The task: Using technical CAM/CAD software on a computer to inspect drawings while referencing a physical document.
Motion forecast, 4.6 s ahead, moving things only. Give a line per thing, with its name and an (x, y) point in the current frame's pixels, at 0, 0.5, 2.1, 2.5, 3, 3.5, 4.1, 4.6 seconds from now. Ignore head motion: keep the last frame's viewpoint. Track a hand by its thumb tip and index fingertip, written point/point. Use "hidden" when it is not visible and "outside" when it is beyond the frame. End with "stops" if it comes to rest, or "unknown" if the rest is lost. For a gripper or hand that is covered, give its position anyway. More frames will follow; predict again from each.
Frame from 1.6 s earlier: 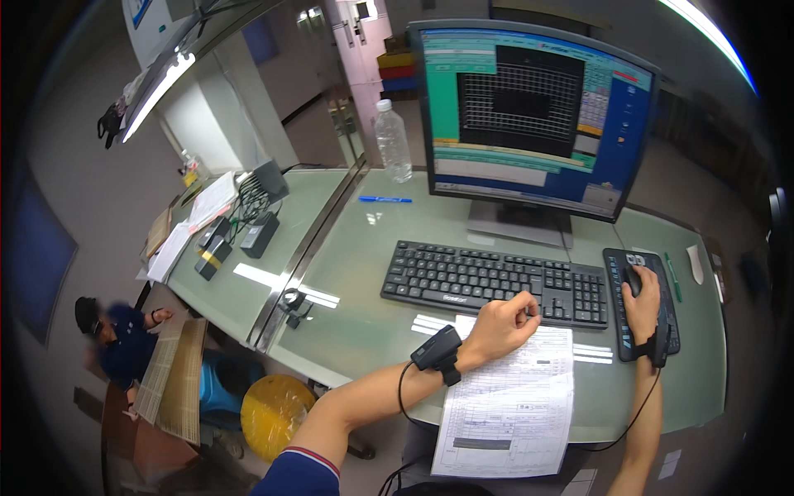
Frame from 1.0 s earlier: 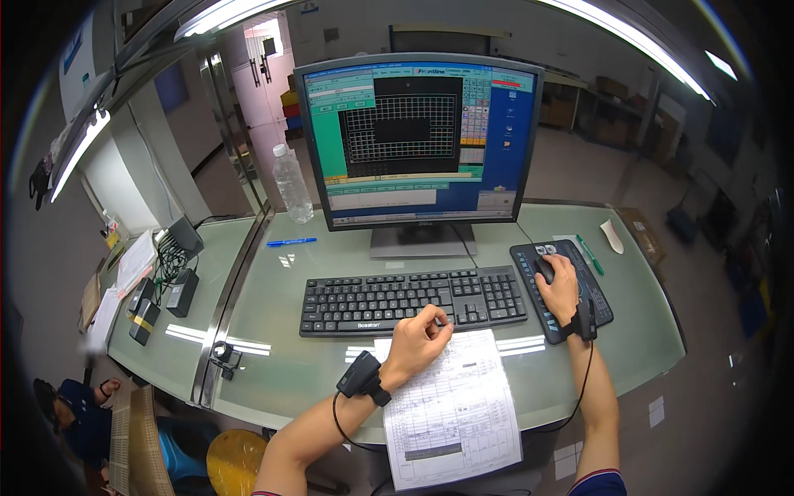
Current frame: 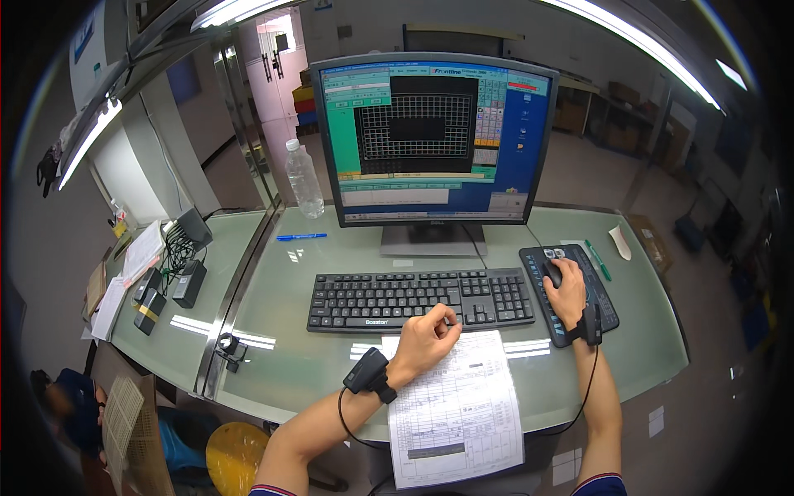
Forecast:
left hand: (459, 327)/(452, 324) (456, 324)/(450, 322) (457, 326)/(450, 324) (457, 326)/(450, 325) (464, 343)/(462, 337) (467, 358)/(465, 349) stops

